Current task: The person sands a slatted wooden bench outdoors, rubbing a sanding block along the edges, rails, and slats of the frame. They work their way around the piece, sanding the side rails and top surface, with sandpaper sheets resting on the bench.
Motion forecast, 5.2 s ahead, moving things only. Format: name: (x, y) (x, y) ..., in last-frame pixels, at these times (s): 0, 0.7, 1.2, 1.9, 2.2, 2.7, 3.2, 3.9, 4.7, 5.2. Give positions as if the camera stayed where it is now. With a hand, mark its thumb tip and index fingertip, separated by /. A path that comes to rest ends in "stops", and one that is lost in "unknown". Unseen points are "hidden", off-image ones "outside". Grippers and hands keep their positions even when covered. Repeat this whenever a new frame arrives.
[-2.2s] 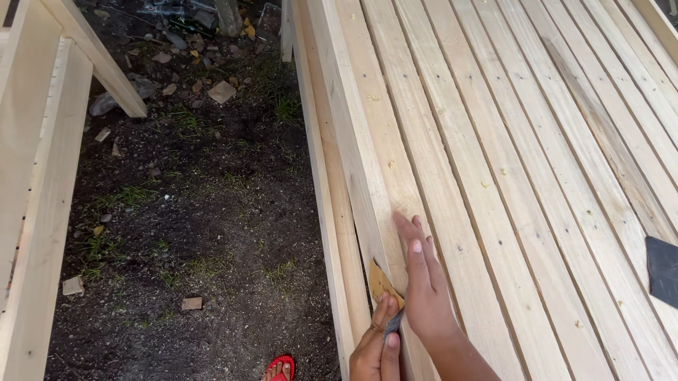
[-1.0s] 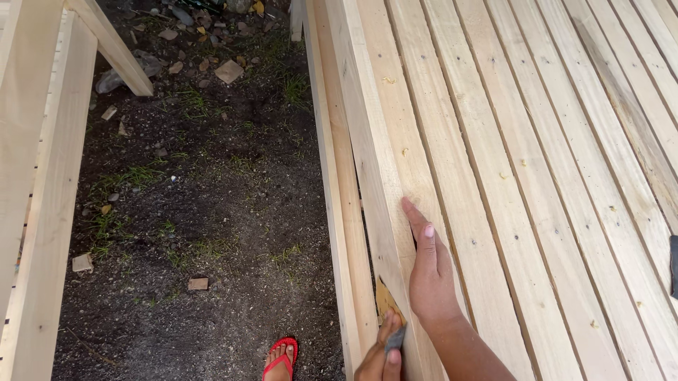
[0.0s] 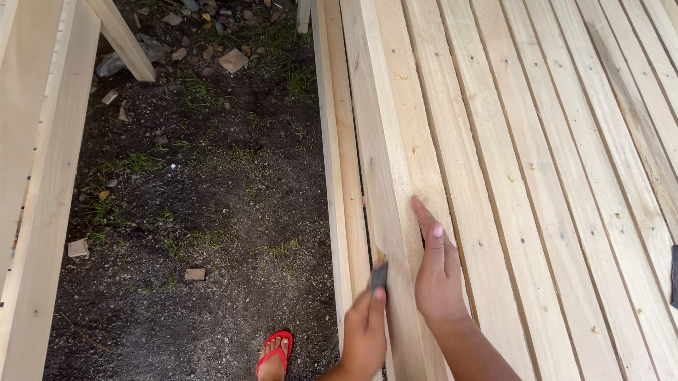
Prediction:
folded tan sandpaper: (379, 271) (384, 207) (377, 143) outside outside (338, 23) (341, 18) (338, 15) outside outside
left hand: (382, 290)/(385, 275) (393, 264)/(407, 238) (377, 181)/(393, 174) outside outside (339, 38)/(335, 23) (351, 22)/(303, 0) (348, 9)/(320, 6) outside outside
right hand: (439, 222)/(416, 201) (421, 233)/(435, 198) (440, 205)/(426, 182) (345, 40)/(378, 37) (343, 44)/(375, 38) (356, 49)/(355, 44) (355, 61)/(374, 41) (350, 81)/(366, 60) outside outside

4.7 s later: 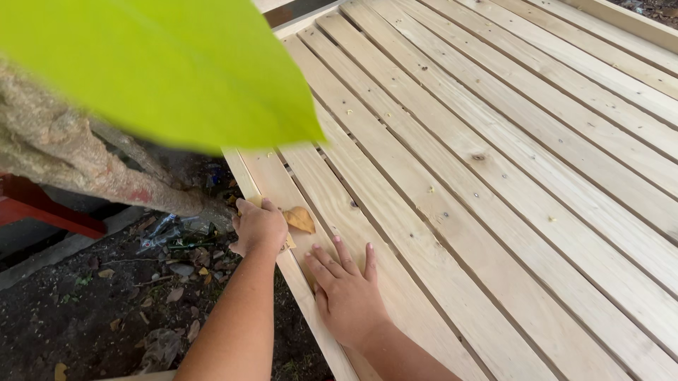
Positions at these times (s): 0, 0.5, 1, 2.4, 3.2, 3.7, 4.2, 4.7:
folded tan sandpaper: (267, 215) (229, 156) (256, 207) (280, 268) (298, 277) (277, 230) (274, 227) (292, 261)
left hand: (264, 201)/(235, 201) (228, 139)/(210, 147) (265, 220)/(235, 217) (288, 253)/(255, 245) (292, 252)/(278, 243) (281, 234)/(269, 233) (287, 236)/(268, 236) (293, 244)/(268, 241)
right hand: (322, 289)/(312, 260) (308, 239)/(308, 210) (321, 273)/(314, 243) (322, 286)/(327, 251) (330, 284)/(332, 249) (333, 284)/(335, 249) unknown

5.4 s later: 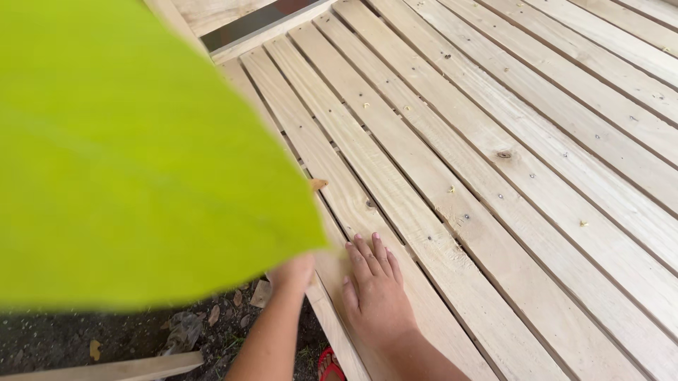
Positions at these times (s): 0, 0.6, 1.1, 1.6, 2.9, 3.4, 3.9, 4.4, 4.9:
folded tan sandpaper: (263, 189) (231, 141) (259, 199) (225, 130) (236, 138) (210, 91) (233, 133) (219, 103) (240, 147)
left hand: (292, 227)/(282, 228) (231, 133)/(223, 142) (265, 193)/(254, 196) (227, 126)/(221, 135) (233, 133)/(238, 149) (211, 83)/(217, 105) (236, 122)/(232, 139) (224, 91)/(221, 107) (238, 134)/(246, 153)
right hand: (347, 281)/(351, 243) (285, 193)/(287, 159) (295, 190)/(303, 151) (267, 156)/(274, 127) (275, 163)/(282, 134) stops

